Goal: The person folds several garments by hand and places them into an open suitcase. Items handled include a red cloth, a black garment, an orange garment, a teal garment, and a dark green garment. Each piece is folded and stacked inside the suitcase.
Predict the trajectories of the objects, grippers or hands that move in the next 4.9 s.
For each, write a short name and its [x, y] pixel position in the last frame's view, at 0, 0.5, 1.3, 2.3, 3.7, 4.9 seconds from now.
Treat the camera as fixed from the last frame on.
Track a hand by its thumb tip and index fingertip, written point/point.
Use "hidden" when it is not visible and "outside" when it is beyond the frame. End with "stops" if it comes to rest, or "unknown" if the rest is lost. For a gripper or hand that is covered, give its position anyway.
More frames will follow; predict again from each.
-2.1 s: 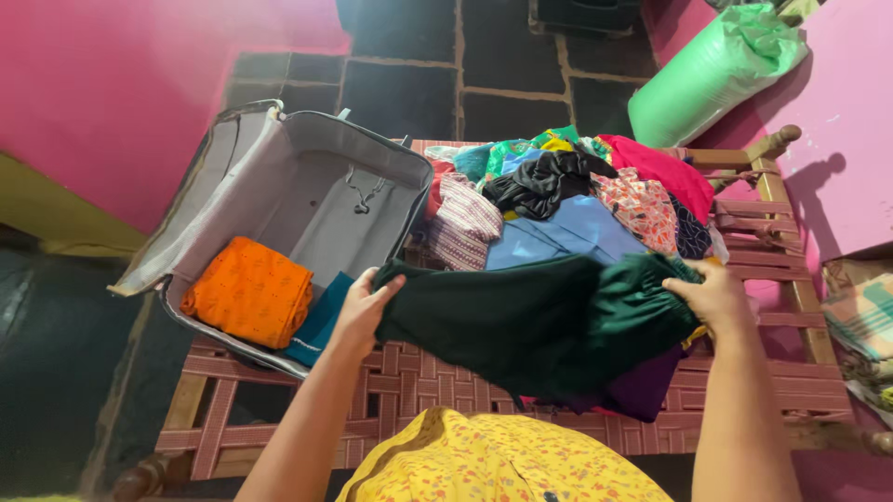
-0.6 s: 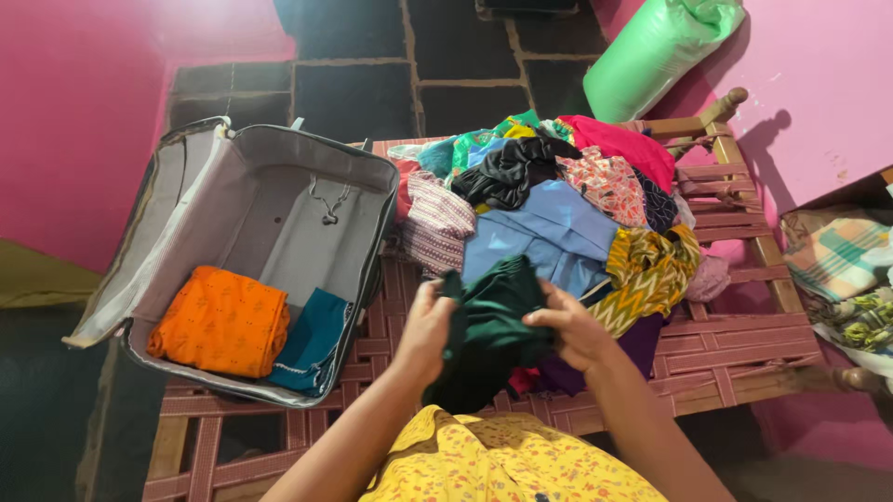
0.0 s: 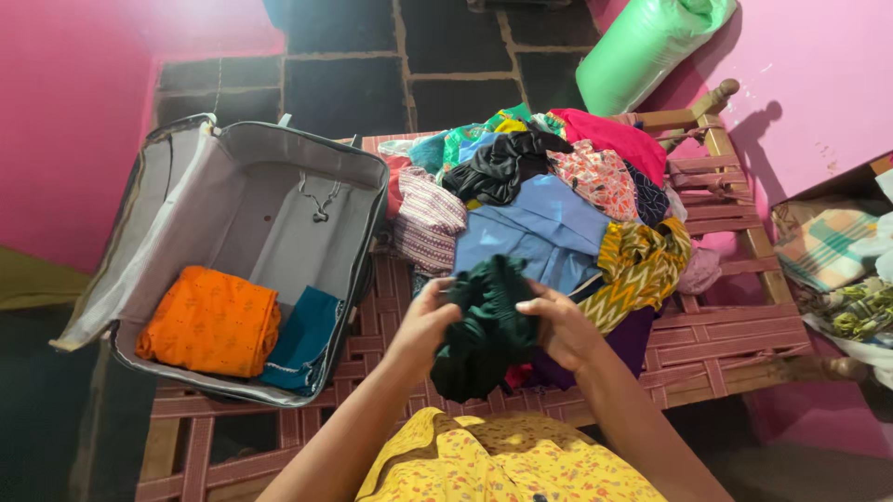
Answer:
dark green garment: [487, 328] [521, 310] [578, 261] [509, 288] [547, 261] [517, 316]
left hand: [466, 311]/[468, 282] [437, 290]/[445, 280] [464, 317]/[450, 304] [488, 297]/[475, 298] [376, 314]/[415, 310] [455, 272]/[475, 290]
right hand: [517, 311]/[502, 285] [554, 297]/[538, 256] [682, 192]/[658, 170] [547, 269]/[525, 239] [650, 189]/[636, 173] [529, 287]/[515, 260]

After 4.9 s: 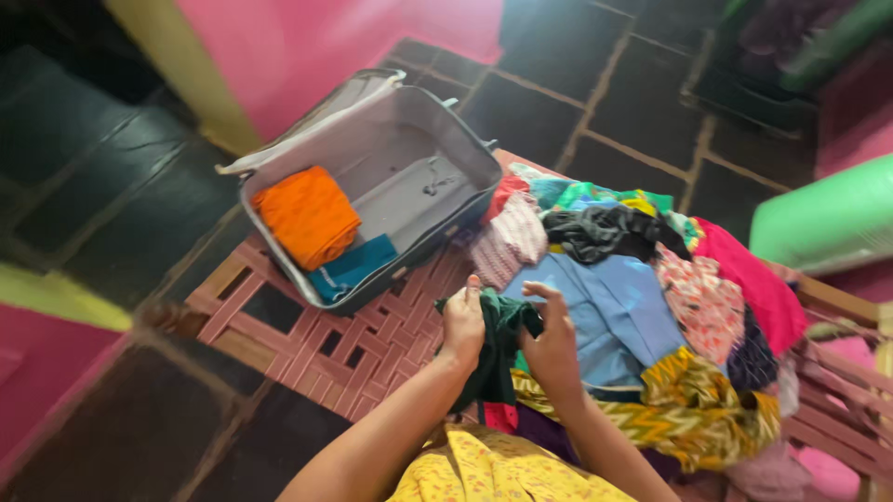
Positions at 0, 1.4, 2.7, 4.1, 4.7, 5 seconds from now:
dark green garment: [497, 346] [359, 216] [356, 259] stops
light blue garment: [603, 314] [603, 314] [603, 314] [511, 349] [499, 328] [497, 327]
left hand: [475, 279]/[483, 306] [305, 223]/[303, 212] [387, 259]/[399, 254] [524, 335]/[519, 283] [460, 264]/[473, 234] [459, 257]/[478, 219]
right hand: [521, 328]/[522, 295] [378, 188]/[383, 182] [564, 297]/[585, 287] [546, 353]/[542, 329] [531, 326]/[538, 317] [538, 308]/[541, 303]

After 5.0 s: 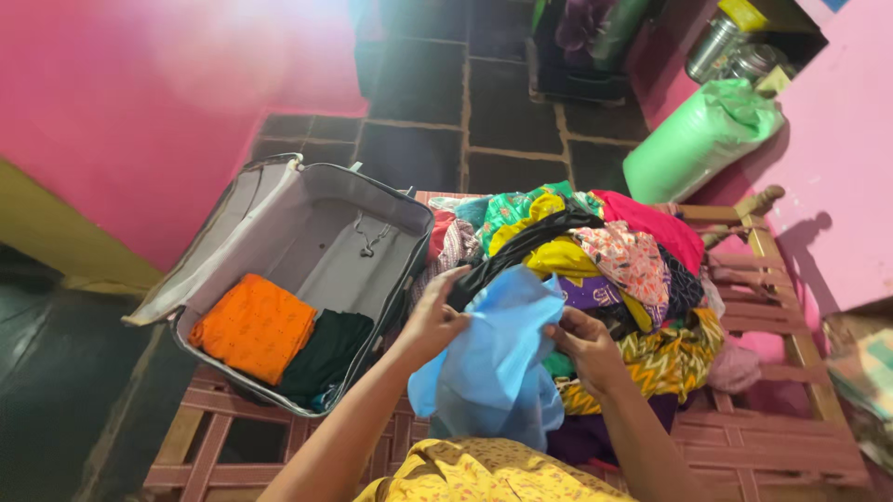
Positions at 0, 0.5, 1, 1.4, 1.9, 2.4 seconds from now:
light blue garment: [495, 357] [466, 373] [464, 360] [455, 358] [460, 360] [506, 376]
left hand: [468, 320]/[469, 280] [465, 288]/[459, 291] [460, 267]/[451, 276] [463, 260]/[458, 272] [462, 273]/[461, 286] [481, 336]/[471, 291]
right hand: [547, 330]/[546, 324] [495, 343]/[506, 332] [516, 335]/[518, 329] [473, 369]/[485, 365] [502, 347]/[504, 344] [551, 324]/[553, 320]

